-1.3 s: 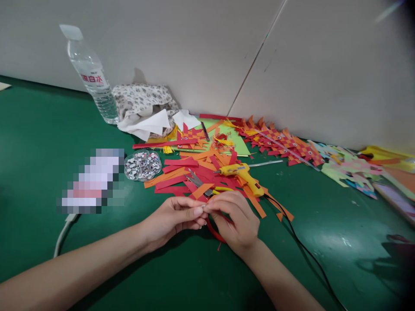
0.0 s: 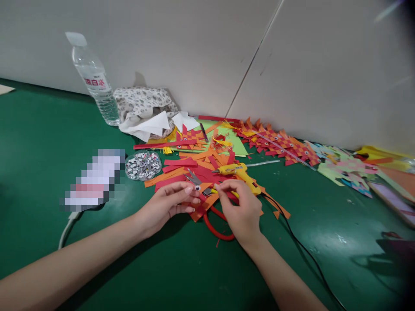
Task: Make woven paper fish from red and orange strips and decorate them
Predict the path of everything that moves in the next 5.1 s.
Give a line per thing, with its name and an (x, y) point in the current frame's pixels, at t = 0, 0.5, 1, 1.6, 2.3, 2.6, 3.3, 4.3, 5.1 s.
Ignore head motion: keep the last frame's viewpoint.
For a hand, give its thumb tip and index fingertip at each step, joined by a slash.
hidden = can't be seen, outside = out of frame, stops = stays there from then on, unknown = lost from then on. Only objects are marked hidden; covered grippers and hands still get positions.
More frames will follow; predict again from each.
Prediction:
small googly eye: (197, 187) (206, 194) (206, 194) (195, 216) (194, 215) (194, 215) (194, 214) hidden hidden
long red paper strip: (165, 145) (165, 145) (165, 145) (165, 145) (165, 145) (165, 145) (165, 145) (165, 145) (138, 151)
red and orange woven paper fish: (202, 206) (202, 206) (202, 206) (191, 203) (190, 202) (190, 201) (191, 202) (195, 201) (195, 201)
left hand: (194, 187)/(197, 187) (189, 180)/(204, 192) (185, 174)/(204, 193) (189, 183)/(190, 188) (189, 184)/(189, 195) (189, 183)/(190, 195) (189, 183)/(190, 195) (185, 178)/(186, 170) (172, 138)/(175, 137)
right hand: (223, 185)/(221, 185) (211, 196)/(209, 192) (212, 198)/(213, 203) (198, 216)/(209, 218) (199, 214)/(207, 224) (200, 214)/(207, 223) (203, 214)/(206, 221) (196, 226)/(199, 228) (194, 228)/(200, 228)

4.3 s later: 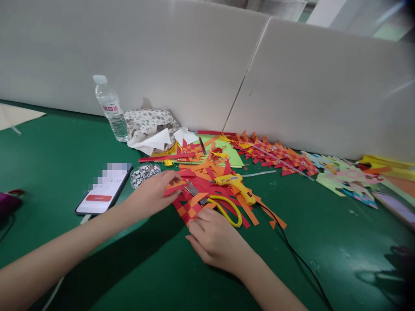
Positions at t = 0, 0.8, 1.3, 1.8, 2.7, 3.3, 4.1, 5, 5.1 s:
scissors with red and yellow handles: (213, 203) (213, 203) (213, 203) (213, 203) (213, 203) (213, 203) (212, 214) (237, 224) (237, 224)
long red paper strip: (166, 158) (143, 163) (129, 166) (148, 164) stops
red and orange woven paper fish: (191, 208) (191, 209) (191, 208) (191, 210) (190, 207) (185, 189) stops
red and orange woven paper fish: (189, 151) (189, 151) (191, 152) (186, 139) (172, 152) (174, 243) (160, 190) (195, 215) (194, 213)
left hand: (182, 186)/(184, 180) (172, 151)/(175, 150) (192, 154)/(183, 152) (184, 138)/(184, 128) (171, 144)/(169, 138) (182, 217)/(182, 213) (158, 175)/(155, 176) (196, 211)/(195, 189) (194, 211)/(194, 188)
right hand: (192, 232)/(194, 234) (189, 234)/(195, 235) (187, 240)/(194, 235) (193, 237)/(189, 237) (194, 225)/(184, 219) (193, 223)/(184, 219) (229, 229)/(220, 207) (250, 196)/(255, 197) (241, 188)/(248, 188)

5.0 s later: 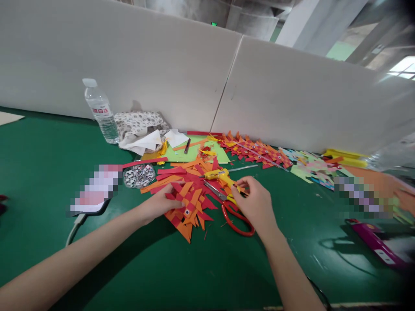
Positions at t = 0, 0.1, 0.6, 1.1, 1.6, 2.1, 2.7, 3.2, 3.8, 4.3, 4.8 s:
yellow hot glue gun: (224, 178) (222, 177) (232, 171) (227, 171) (212, 179) (212, 178) (212, 178) (212, 178) (222, 179) stops
red and orange woven paper fish: (188, 206) (186, 204) (181, 194) (183, 210) (183, 217) (182, 211) (181, 210) (180, 210) (173, 196) (172, 198) (169, 198)
red and orange woven paper fish: hidden hidden hidden hidden hidden hidden hidden hidden (163, 181) (159, 178) (153, 174)
left hand: (188, 202)/(186, 184) (187, 202)/(186, 182) (176, 182)/(181, 177) (183, 192)/(182, 181) (182, 212)/(185, 186) (184, 201)/(181, 199) (184, 201)/(180, 198) (184, 201)/(181, 198) (169, 175)/(167, 178) (164, 174)/(163, 173) (153, 166)/(157, 165)
right hand: (235, 185)/(239, 186) (228, 180)/(233, 179) (230, 174)/(240, 176) (225, 178)/(239, 180) (215, 189)/(226, 190) (216, 188)/(228, 190) (218, 186)/(229, 191) (218, 186)/(229, 191) (222, 180)/(231, 176) (176, 203)/(179, 187) (182, 200)/(179, 191)

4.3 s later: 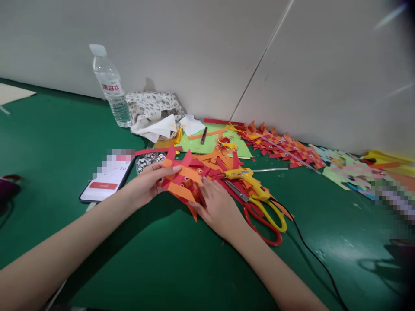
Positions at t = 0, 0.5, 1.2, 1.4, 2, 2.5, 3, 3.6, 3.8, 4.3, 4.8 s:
red and orange woven paper fish: (189, 195) (185, 195) (212, 212) (212, 215) (219, 205) (217, 206) (215, 200) (204, 215) stops
red and orange woven paper fish: (177, 174) (170, 168) (176, 189) (174, 189) (176, 219) stops
left hand: (182, 168)/(180, 167) (169, 158)/(174, 157) (185, 179)/(186, 176) (185, 182)/(186, 177) (201, 205)/(205, 190) (196, 194)/(190, 201) (173, 163)/(168, 151) (178, 202)/(184, 206) (179, 202)/(186, 205) (175, 212)/(191, 214) (176, 212)/(188, 217)
right hand: (192, 201)/(196, 183) (199, 199)/(197, 189) (213, 216)/(223, 218) (217, 211)/(226, 211) (224, 201)/(234, 196) (221, 199)/(231, 196) (220, 198)/(227, 177) (207, 212)/(212, 189) (206, 212)/(211, 188) (206, 212)/(211, 184) (206, 211)/(210, 182)

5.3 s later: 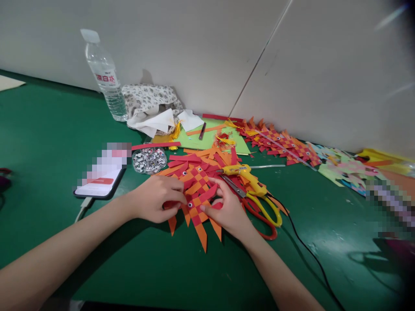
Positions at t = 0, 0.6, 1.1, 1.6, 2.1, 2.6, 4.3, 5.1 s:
yellow hot glue gun: (246, 175) (246, 175) (246, 175) (246, 175) (246, 175) (246, 175) (259, 167) (227, 190)
red and orange woven paper fish: (209, 173) (209, 173) (209, 173) (209, 173) (214, 178) (231, 181) (220, 229) (180, 159)
red and orange woven paper fish: (201, 209) (201, 209) (194, 229) (191, 238) stops
red and orange woven paper fish: (173, 211) (173, 211) (160, 228) (158, 210) stops
left hand: (177, 202)/(187, 205) (184, 178)/(180, 179) (185, 205)/(166, 209) (171, 211)/(180, 202) (186, 204)/(186, 205) (179, 205)/(180, 202) (204, 221)/(208, 224) (167, 156)/(167, 162)
right hand: (204, 205)/(208, 178) (203, 203)/(208, 179) (194, 216)/(198, 186) (202, 202)/(195, 184) (203, 192)/(210, 173) (225, 186)/(236, 169) (255, 177)/(273, 165) (235, 198)/(237, 186)

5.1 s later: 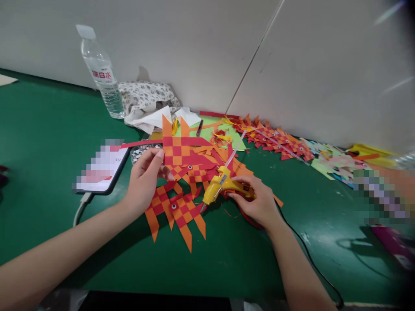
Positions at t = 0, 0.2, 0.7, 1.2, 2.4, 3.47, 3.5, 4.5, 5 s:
yellow hot glue gun: (224, 184) (222, 185) (222, 185) (241, 175) (238, 172) (238, 172) (238, 172) (238, 172) (236, 175)
red and orange woven paper fish: (178, 151) (179, 151) (183, 155) (194, 176) (215, 220) stops
left hand: (165, 150)/(165, 156) (166, 151)/(165, 159) (170, 155)/(170, 162) (185, 185)/(188, 184) (196, 236)/(198, 227) (197, 226)/(200, 213) (197, 226)/(200, 213) (198, 218)/(196, 211) (189, 191)/(200, 189)
right hand: (232, 190)/(234, 179) (232, 191)/(232, 180) (233, 191)/(232, 180) (242, 178)/(247, 171) (220, 204)/(216, 207) (218, 202)/(210, 205) (218, 202)/(210, 205) (225, 194)/(226, 196) (235, 181)/(242, 170)

